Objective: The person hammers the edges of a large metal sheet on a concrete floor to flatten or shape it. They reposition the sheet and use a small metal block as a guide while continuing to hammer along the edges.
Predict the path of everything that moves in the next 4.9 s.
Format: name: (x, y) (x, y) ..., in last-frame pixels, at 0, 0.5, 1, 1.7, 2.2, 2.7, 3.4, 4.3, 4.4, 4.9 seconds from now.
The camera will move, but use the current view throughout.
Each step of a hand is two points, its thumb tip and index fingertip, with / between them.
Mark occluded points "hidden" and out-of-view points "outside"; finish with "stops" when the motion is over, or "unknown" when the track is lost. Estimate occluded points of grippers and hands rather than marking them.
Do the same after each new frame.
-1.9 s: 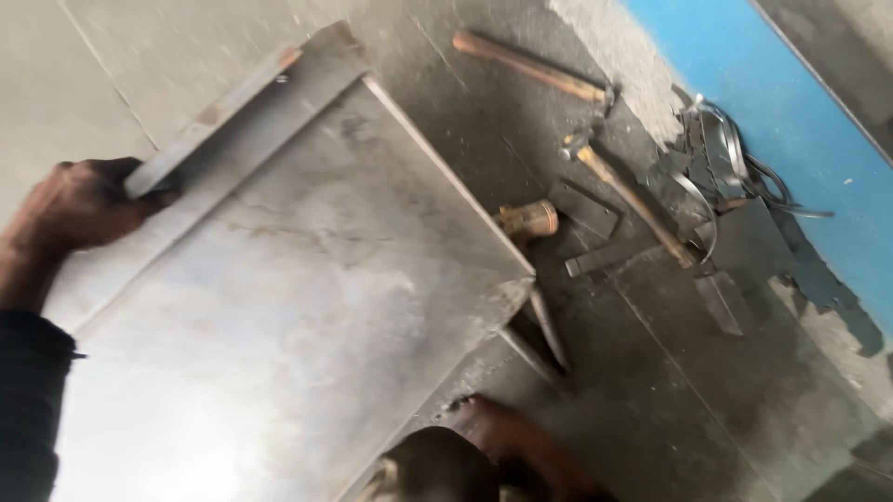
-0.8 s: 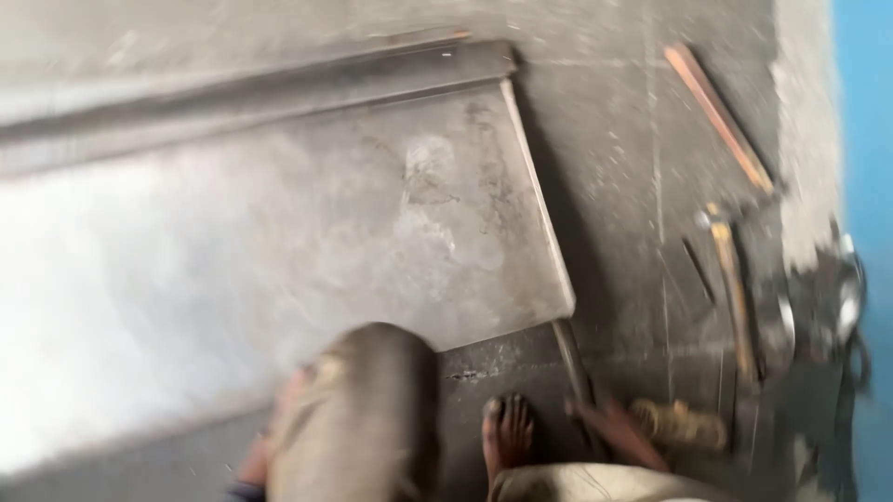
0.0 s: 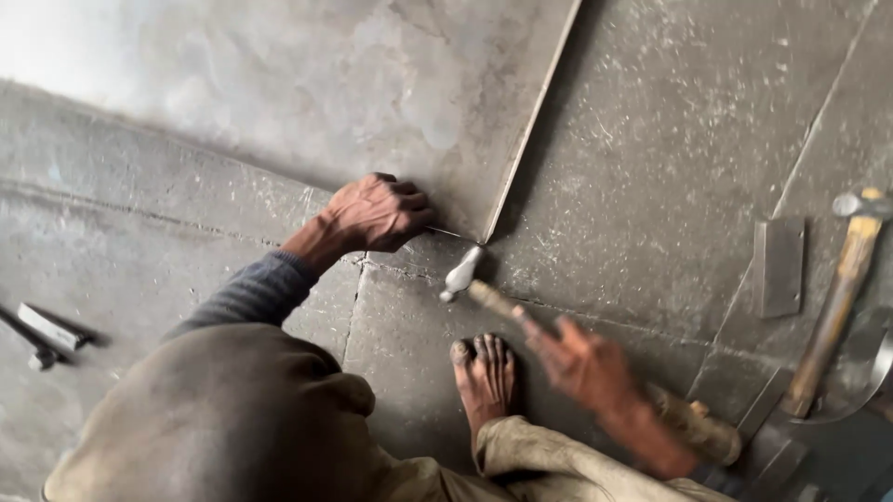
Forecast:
large metal sheet with folded edges: (321, 91) (318, 101) (315, 90) (355, 95) (383, 75) (395, 61) (362, 67) (340, 37) (341, 24) (398, 6)
ball-peen hammer with brown wooden handle: (505, 307) (557, 281) (542, 222) (575, 236) (548, 216) (489, 199) (456, 243) (448, 216) (484, 217) (489, 164)
left hand: (417, 220)/(421, 217) (421, 219)/(425, 212) (421, 224)/(424, 212) (425, 209)/(428, 203) (373, 157)/(361, 143) (389, 147)/(390, 135) (389, 149)/(394, 128) (377, 137)/(384, 127) (379, 133)/(380, 119) (360, 23)/(339, 6)
right hand: (548, 336)/(520, 312) (590, 310)/(570, 275) (583, 188)/(573, 149) (587, 292)/(583, 240) (567, 259)/(568, 208) (506, 233)/(499, 200) (499, 259)/(462, 239) (482, 239)/(457, 210) (503, 236)/(489, 200) (513, 176)/(505, 135)

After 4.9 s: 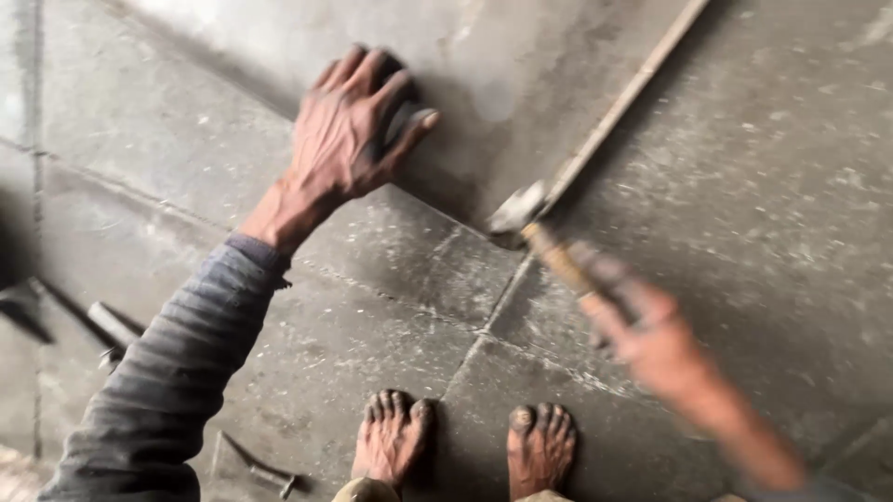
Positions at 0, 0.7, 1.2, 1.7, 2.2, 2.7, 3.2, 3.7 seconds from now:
large metal sheet with folded edges: (467, 84) (475, 94) (461, 102) (448, 106) (401, 93) (408, 103) (413, 92) (395, 93)
ball-peen hammer with brown wooden handle: (561, 262) (607, 143) (590, 276) (585, 308) (567, 310) (598, 326) (541, 340) (521, 335)
left hand: (417, 109)/(392, 79) (390, 140)/(379, 1) (382, 137)/outside (378, 130)/outside (486, 164)/(467, 87) (493, 165)/(482, 96) (491, 155)/(485, 90) (486, 156)/(475, 75)
right hand: (594, 304)/(589, 251) (584, 207)/(598, 121) (607, 312)/(613, 232) (586, 347)/(593, 273) (569, 356)/(592, 291) (563, 363)/(595, 314) (543, 378)/(561, 326) (566, 349)/(526, 327)

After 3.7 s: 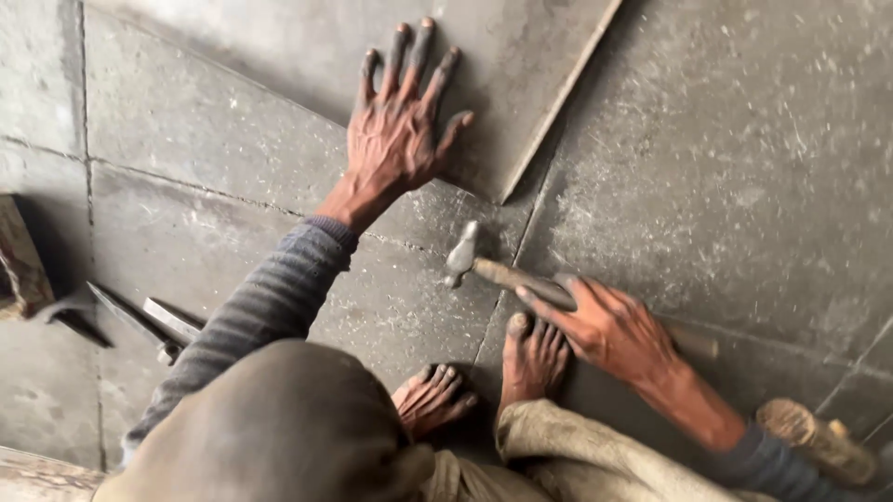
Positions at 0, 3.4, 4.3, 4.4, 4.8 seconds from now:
large metal sheet with folded edges: (377, 63) (419, 50) (476, 79) (480, 78) (495, 95)
ball-peen hammer with brown wooden handle: (523, 283) (497, 178) (673, 184) (610, 247) (575, 303)
left hand: (466, 110)/(447, 39) (213, 71)/(171, 35) (321, 106)/(298, 97) (321, 108)/(301, 100) (340, 117)/(318, 102)
right hand: (569, 291)/(527, 273) (513, 235)/(514, 174) (659, 248)/(664, 196) (651, 263)/(653, 211) (624, 325)/(599, 294)

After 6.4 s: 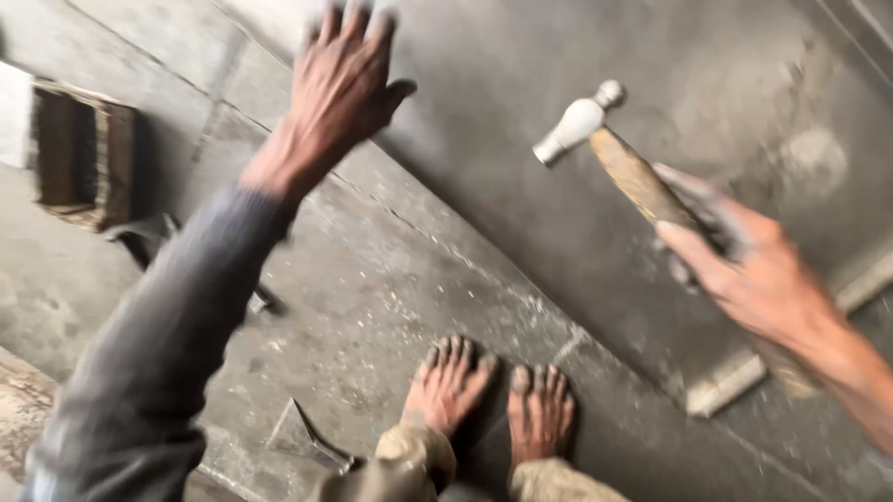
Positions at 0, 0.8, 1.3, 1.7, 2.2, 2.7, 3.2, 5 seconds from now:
large metal sheet with folded edges: (642, 153) hidden hidden hidden (621, 182) (630, 201) (641, 190) (572, 117)
ball-peen hammer with brown wooden handle: (645, 192) (642, 185) (600, 291) (674, 296) (645, 369) (757, 418) (613, 346) (866, 369)
right hand: (664, 248)/(664, 179) (635, 237)/(635, 201) (625, 339)/(629, 284) (672, 356)/(683, 297) (688, 412)/(708, 362) (730, 474)/(755, 426) (663, 399)/(689, 342) (872, 434)/(876, 358)

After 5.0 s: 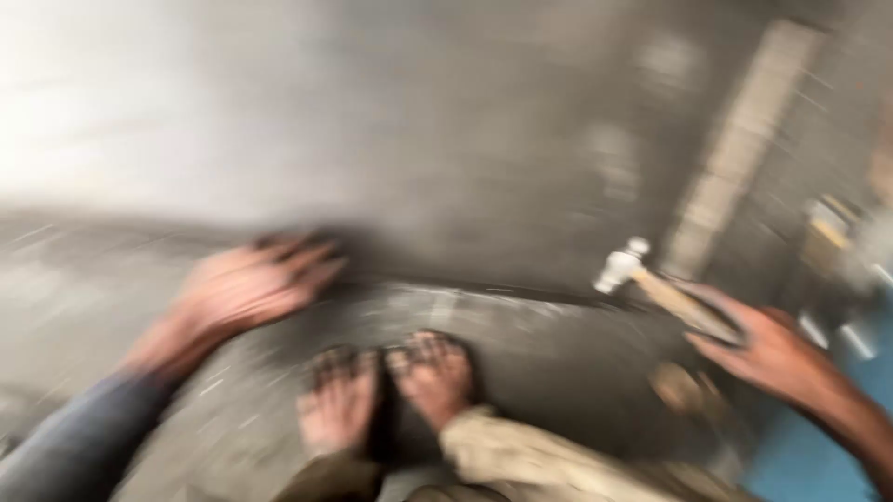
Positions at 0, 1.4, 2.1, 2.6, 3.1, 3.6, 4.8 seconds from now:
large metal sheet with folded edges: (405, 139) (220, 154) (282, 165) (316, 166) (375, 183) (394, 184) (396, 180)
ball-peen hammer with brown wooden handle: (670, 297) (63, 269) (233, 227) (294, 186) (370, 258) hidden (507, 283)
left hand: (257, 252)/(305, 231) outside outside outside outside (186, 257)/(176, 234) (353, 400)/(355, 360)
right hand: (684, 346)/(675, 287) (99, 291)/(86, 213) (273, 254)/(268, 186) (305, 260)/(306, 186) (404, 295)/(406, 231) unknown

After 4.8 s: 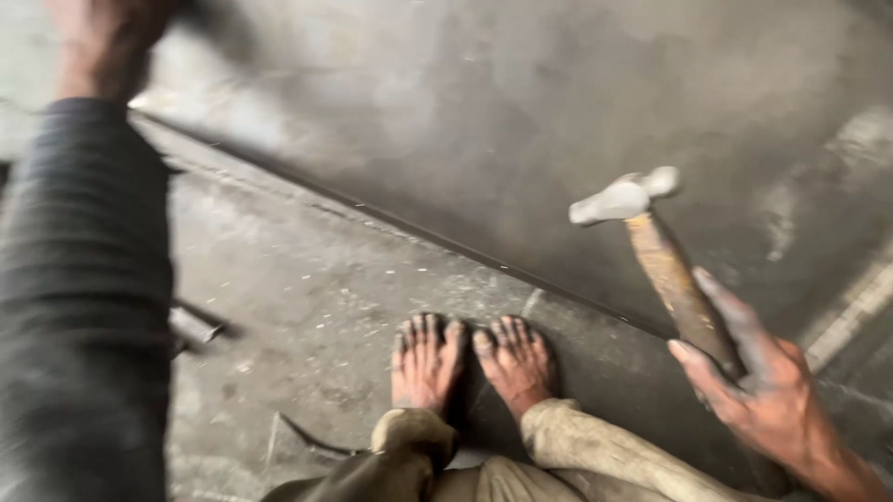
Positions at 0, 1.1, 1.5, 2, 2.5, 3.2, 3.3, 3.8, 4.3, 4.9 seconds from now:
large metal sheet with folded edges: (530, 146) (541, 136) (443, 105) (435, 119) (427, 120) (414, 135) (418, 132) (409, 130) (435, 145) (396, 136)
ball-peen hammer with brown wooden handle: (667, 276) (429, 346) (224, 336) (203, 323) (289, 293) (228, 351) (236, 365) (267, 328) (286, 230) (390, 231)
left hand: (438, 363)/(448, 324) (263, 44)/(259, 31) (209, 50)/(220, 58) (218, 49)/(230, 58) (216, 43)/(228, 54) (195, 77)/(200, 85) (199, 75)/(205, 85) (183, 67)/(193, 80) (192, 74)/(190, 84) (79, 23)/outside
right hand: (656, 378)/(663, 303) (512, 379)/(457, 348) (289, 384)/(245, 333) (243, 382)/(220, 319) (330, 337)/(318, 272) (308, 380)/(265, 339) (308, 406)/(264, 367) (320, 370)/(291, 322) (334, 296)/(311, 243) (414, 297)/(408, 231)

